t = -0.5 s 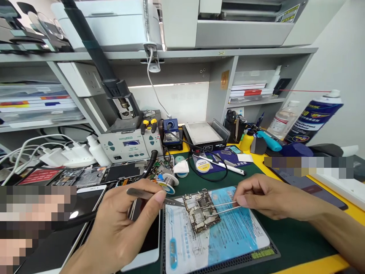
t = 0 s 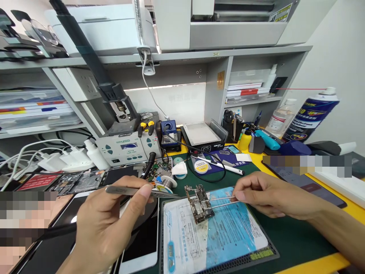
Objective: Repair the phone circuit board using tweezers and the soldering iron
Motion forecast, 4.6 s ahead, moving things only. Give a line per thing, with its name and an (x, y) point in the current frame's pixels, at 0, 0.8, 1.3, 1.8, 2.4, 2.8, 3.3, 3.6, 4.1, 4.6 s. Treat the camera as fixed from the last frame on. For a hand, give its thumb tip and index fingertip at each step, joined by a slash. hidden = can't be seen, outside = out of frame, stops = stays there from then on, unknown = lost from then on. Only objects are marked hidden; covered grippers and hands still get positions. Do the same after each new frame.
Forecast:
phone circuit board: (199, 204) (197, 204) (198, 204) (197, 204) (199, 205) (200, 205) (202, 209) (201, 209) (201, 210) (201, 213)
straight metal tweezers: (145, 193) (152, 202) (163, 198) (169, 200) (171, 200) (171, 200) (171, 205) (171, 209) (173, 210) (173, 214)
curved-tip silver tweezers: (228, 200) (226, 200) (227, 199) (225, 200) (225, 199) (227, 200) (230, 195) (229, 193) (230, 194) (229, 196)
left hand: (146, 187)/(150, 194) (152, 200)/(161, 203) (164, 200)/(170, 196) (167, 204)/(174, 198) (167, 200)/(172, 208) (168, 201)/(173, 211) (168, 207)/(169, 216) (171, 211)/(168, 223) (171, 211)/(168, 226) (174, 215)/(177, 224)
right hand: (234, 195)/(241, 205) (232, 197)/(237, 206) (233, 193)/(240, 204) (231, 195)/(237, 207) (230, 196)/(240, 205) (234, 194)/(232, 204) (238, 185)/(229, 193) (238, 180)/(229, 185) (237, 180)/(231, 190) (234, 185)/(228, 192)

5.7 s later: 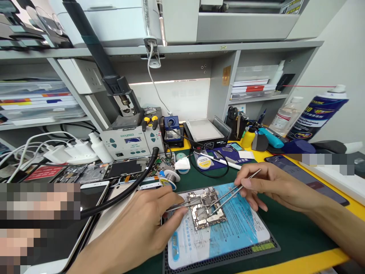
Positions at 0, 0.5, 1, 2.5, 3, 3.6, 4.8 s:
straight metal tweezers: (178, 207) (178, 208) (178, 208) (180, 211) (179, 211) (188, 204) (188, 205)
curved-tip silver tweezers: (234, 192) (233, 193) (233, 201) (235, 205) (235, 201) (230, 200) (232, 200)
left hand: (182, 207)/(185, 209) (183, 207)/(183, 220) (184, 207)/(177, 227) (180, 224)/(184, 224) (184, 229)/(189, 194) (193, 225)/(197, 188) (193, 227)/(196, 189)
right hand: (241, 183)/(239, 189) (241, 186)/(237, 191) (241, 199)/(236, 198) (251, 203)/(244, 199) (245, 202)/(240, 195) (241, 197)/(237, 194) (238, 197)/(234, 199)

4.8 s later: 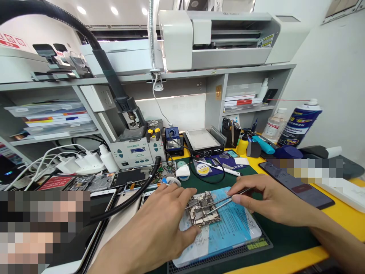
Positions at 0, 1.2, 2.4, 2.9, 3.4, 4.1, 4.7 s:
straight metal tweezers: (189, 207) (176, 204) (185, 205) (185, 208) (184, 209) (176, 212) (173, 213)
left hand: (193, 227)/(196, 193) (176, 204)/(177, 212) (180, 207)/(188, 205) (181, 208)/(185, 210) (180, 209)/(184, 211) (180, 209)/(179, 197) (170, 180)/(167, 185)
right hand: (231, 197)/(229, 200) (232, 198)/(230, 201) (230, 193)/(230, 199) (228, 195)/(229, 202) (228, 198)/(228, 203) (234, 202)/(229, 198) (246, 165)/(237, 170)

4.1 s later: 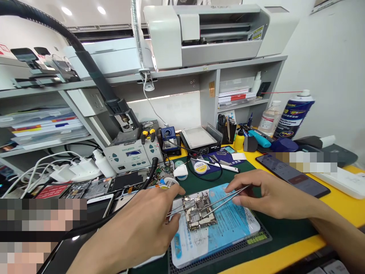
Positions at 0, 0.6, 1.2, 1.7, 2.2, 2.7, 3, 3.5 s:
black soldering iron: hidden hidden hidden (180, 145) (180, 145) (166, 133) (166, 125) (181, 112)
left hand: (178, 210)/(176, 198) (166, 182)/(164, 187) (144, 170)/(142, 177) (136, 164)/(136, 171) (139, 164)/(139, 171) (136, 162)/(137, 169) (135, 162)/(136, 170) (131, 161)/(133, 169)
right hand: (231, 199)/(227, 195) (242, 161)/(234, 166) (235, 154)/(251, 167) (234, 153)/(251, 166) (180, 166)/(196, 179) (162, 144)/(165, 137) (158, 130)/(161, 124) (183, 98)/(187, 97)

